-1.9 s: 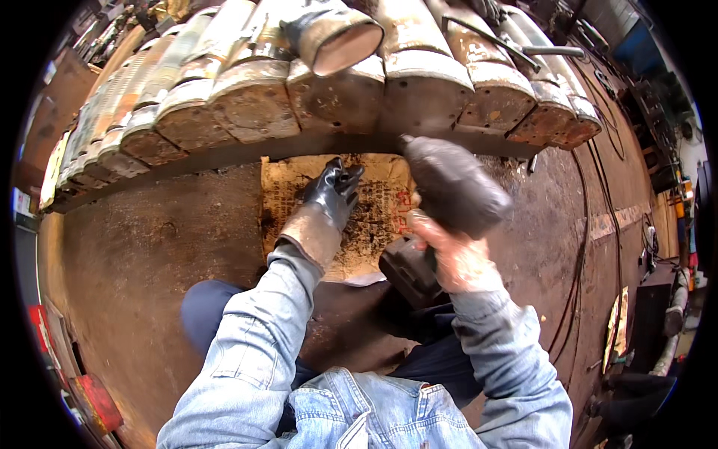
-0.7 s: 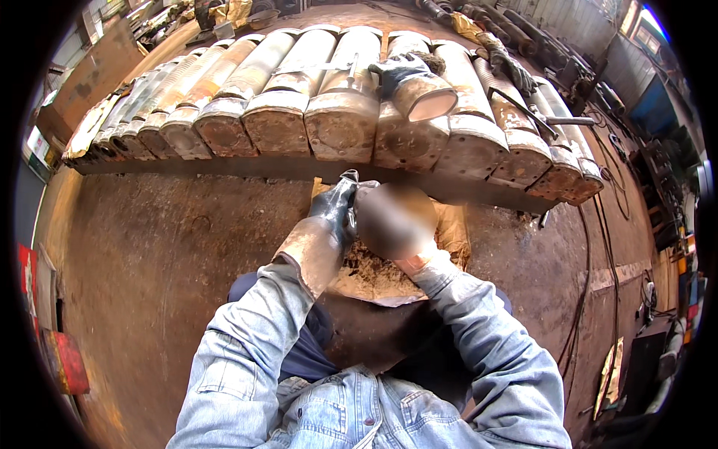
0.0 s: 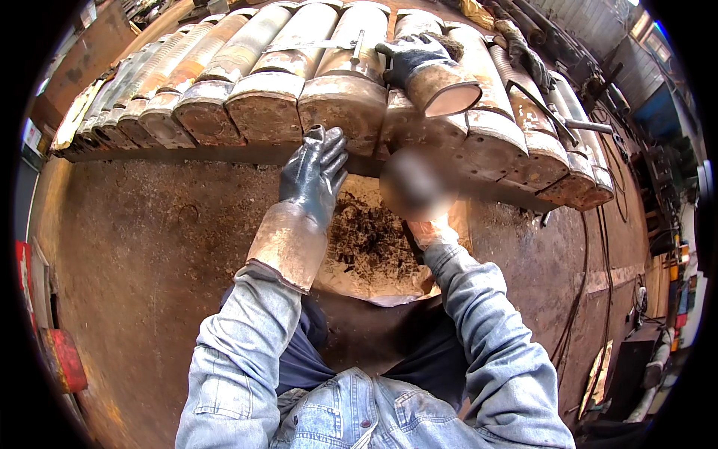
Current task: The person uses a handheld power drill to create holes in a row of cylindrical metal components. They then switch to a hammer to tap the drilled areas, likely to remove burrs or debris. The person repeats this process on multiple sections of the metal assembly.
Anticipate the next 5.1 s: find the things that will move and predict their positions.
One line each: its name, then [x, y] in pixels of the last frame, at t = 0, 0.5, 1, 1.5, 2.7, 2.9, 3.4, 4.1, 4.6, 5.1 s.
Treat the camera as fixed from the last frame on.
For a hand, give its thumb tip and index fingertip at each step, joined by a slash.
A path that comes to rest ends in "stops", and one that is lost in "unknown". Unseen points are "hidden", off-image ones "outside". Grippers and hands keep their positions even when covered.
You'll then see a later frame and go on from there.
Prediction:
cordless impact driver: [411, 186] [382, 190] [384, 188] [385, 190] [388, 187] [392, 187] [406, 216] [388, 190] [393, 193] [392, 216]
left hand: [310, 128]/[335, 135] [291, 123]/[323, 127] [272, 133]/[307, 135] [297, 137]/[319, 143] [298, 131]/[323, 137] [308, 135]/[325, 141] [364, 143]/[365, 157] [355, 136]/[361, 149] [362, 144]/[363, 154] [375, 151]/[387, 161]
right hand: [400, 198]/[405, 187] [378, 202]/[390, 185] [395, 187]/[390, 183] [388, 192]/[391, 186] [393, 184]/[387, 180] [396, 187]/[391, 183] [402, 227]/[399, 208] [390, 193]/[392, 187] [385, 212]/[399, 189] [384, 224]/[385, 201]

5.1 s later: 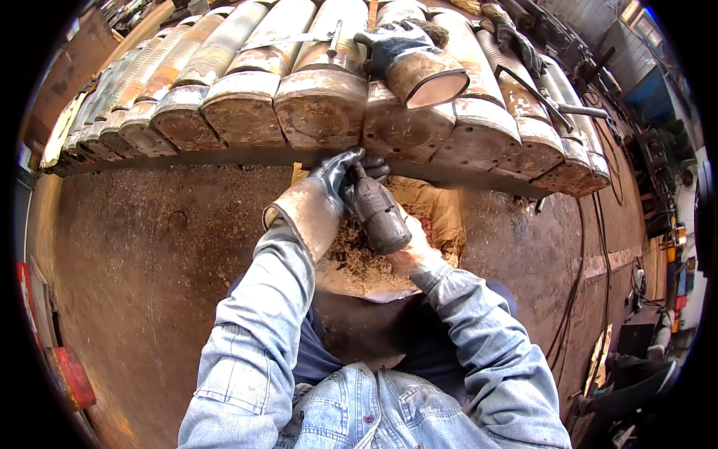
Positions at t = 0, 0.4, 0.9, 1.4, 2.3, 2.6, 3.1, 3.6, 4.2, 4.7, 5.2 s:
cordless impact driver: [379, 214] [394, 215] [403, 205] [410, 166] [381, 167] [380, 166] [384, 164] [384, 166] [383, 164] stops
left hand: [358, 147]/[372, 156] [352, 143]/[368, 147] [345, 142]/[357, 143] [359, 176]/[348, 170] [334, 176]/[322, 170] [328, 180]/[317, 172] [332, 186]/[319, 177] [332, 189]/[321, 180] [330, 187]/[319, 178] [331, 185]/[317, 177] [328, 179]/[317, 175]
right hand: [371, 223]/[371, 198] [365, 234]/[364, 185] [375, 226]/[380, 180] [382, 187]/[394, 181] [381, 177]/[383, 163] [377, 173]/[381, 163] [373, 182]/[390, 160] [405, 158]/[389, 153] [373, 177]/[384, 157] [387, 162]/[383, 152] [373, 182]/[384, 160]

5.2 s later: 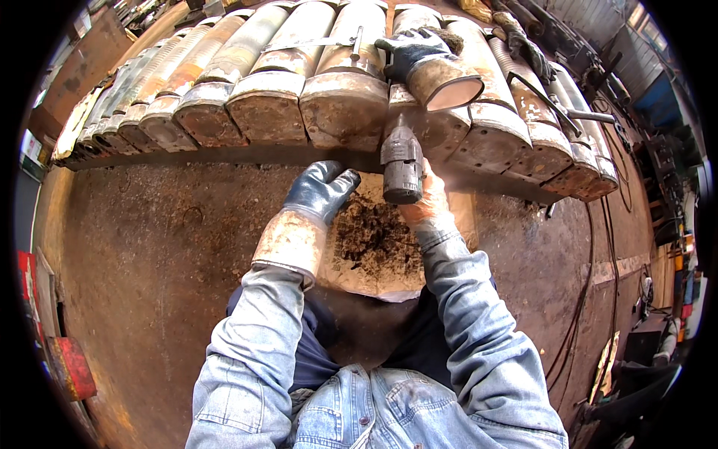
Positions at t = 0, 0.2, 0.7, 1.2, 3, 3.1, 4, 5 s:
cordless impact driver: [402, 164] [402, 165] [399, 168] [383, 161] [395, 177] [392, 188] [394, 218] [391, 209]
left hand: [353, 177]/[343, 173] [358, 172]/[349, 170] [348, 151]/[348, 150] [341, 154]/[339, 149] [349, 136]/[352, 144] [352, 134]/[361, 143] [350, 146]/[362, 151] [345, 144]/[355, 146]
right hand: [397, 181]/[407, 161] [401, 183]/[411, 160] [400, 171]/[393, 160] [374, 167]/[374, 157] [384, 190]/[385, 171] [395, 184]/[384, 170] [405, 202]/[387, 190] [376, 217]/[368, 187]

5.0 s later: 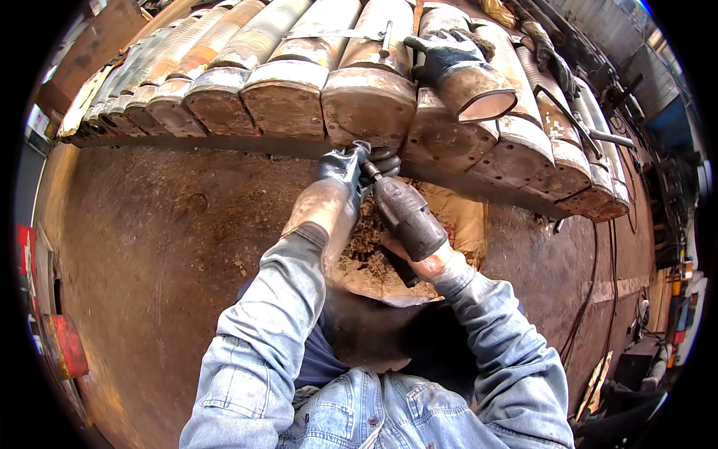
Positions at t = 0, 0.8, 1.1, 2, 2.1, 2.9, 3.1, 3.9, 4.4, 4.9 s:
cordless impact driver: [407, 218] [427, 187] [418, 183] [392, 184] [395, 185] [404, 209] [410, 225] [410, 251] [442, 253] [504, 251]
left hand: [362, 144]/[372, 146] [382, 183]/[370, 175] [378, 180]/[367, 171] [357, 168]/[346, 161] [360, 167]/[347, 161] [380, 148]/[386, 157] [390, 151]/[402, 160] [383, 171]/[392, 173] [381, 176]/[380, 178] [287, 152]/[290, 140]
right hand: [391, 226]/[385, 193] [400, 206]/[413, 187] [392, 198]/[401, 181] [408, 175]/[397, 173] [412, 176]/[400, 175] [386, 210]/[388, 186] [383, 230]/[388, 192] [397, 276]/[400, 233] [415, 282]/[419, 233] [463, 272]/[493, 225]

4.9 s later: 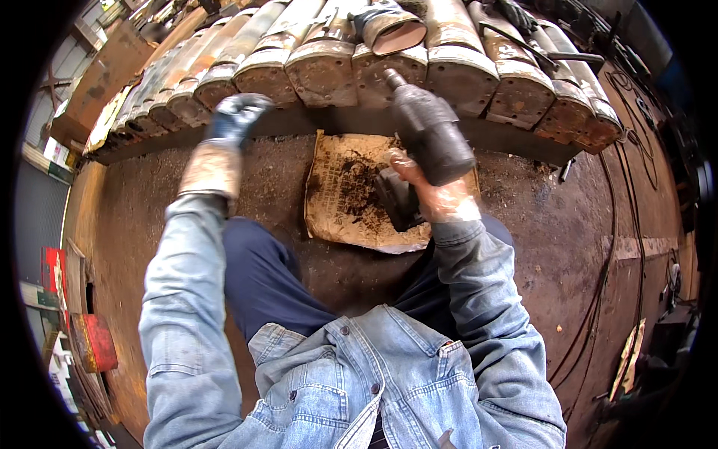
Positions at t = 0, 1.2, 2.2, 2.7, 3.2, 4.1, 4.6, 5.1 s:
cordless impact driver: [427, 137] [469, 140] [544, 167] [522, 152] [503, 140] [515, 156] [532, 191] [531, 165]
metal-handled hammer: [570, 57] [570, 57] [570, 57] [570, 57] [570, 57] [570, 57] [571, 55] outside
black L-shaped hex key: [516, 42] [516, 42] [538, 51] [372, 17] [214, 48] [254, 41] stops
left hand: [262, 109]/[265, 102] [235, 63]/[235, 42] [539, 38]/[533, 37] outside [252, 55]/[252, 48] [519, 19]/[509, 3] [564, 65]/[548, 50] [541, 1]/outside
right hand: [390, 160]/[407, 115] [437, 147]/[446, 134] [518, 158]/[525, 153] [496, 142]/[498, 141] [469, 143]/[475, 139] [483, 146]/[504, 140] [506, 174]/[523, 172] [501, 155]/[524, 150]

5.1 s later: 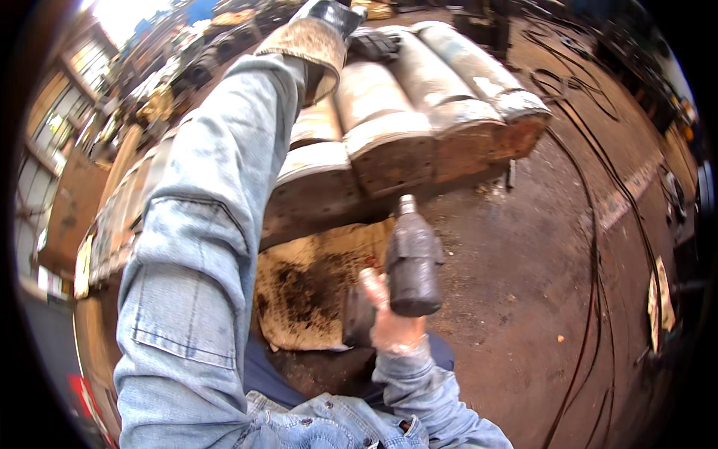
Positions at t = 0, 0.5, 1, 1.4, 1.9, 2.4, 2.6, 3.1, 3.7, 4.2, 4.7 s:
cordless impact driver: [411, 266] [370, 265] [338, 258] [339, 254] [339, 252] [330, 254] [323, 256] [295, 280] [263, 362] [254, 372] [268, 349]
metal-handled hammer: [353, 16] [138, 119] [154, 206] [159, 211] [149, 206] [139, 219] stops
left hand: [375, 17]/[358, 14] [142, 136]/[136, 132] [155, 194]/[150, 188] [154, 216]/[149, 210] [143, 215]/[137, 207] [174, 362]/[173, 360] unknown
right hand: [364, 277]/[398, 250] [333, 280]/[353, 260] [314, 284]/[320, 263] [325, 290]/[308, 275] [314, 292]/[316, 265] [307, 295]/[310, 270] [306, 300]/[307, 276] [282, 307]/[298, 276] [254, 366]/[272, 345] [240, 374]/[254, 369] [248, 351]/[264, 348]

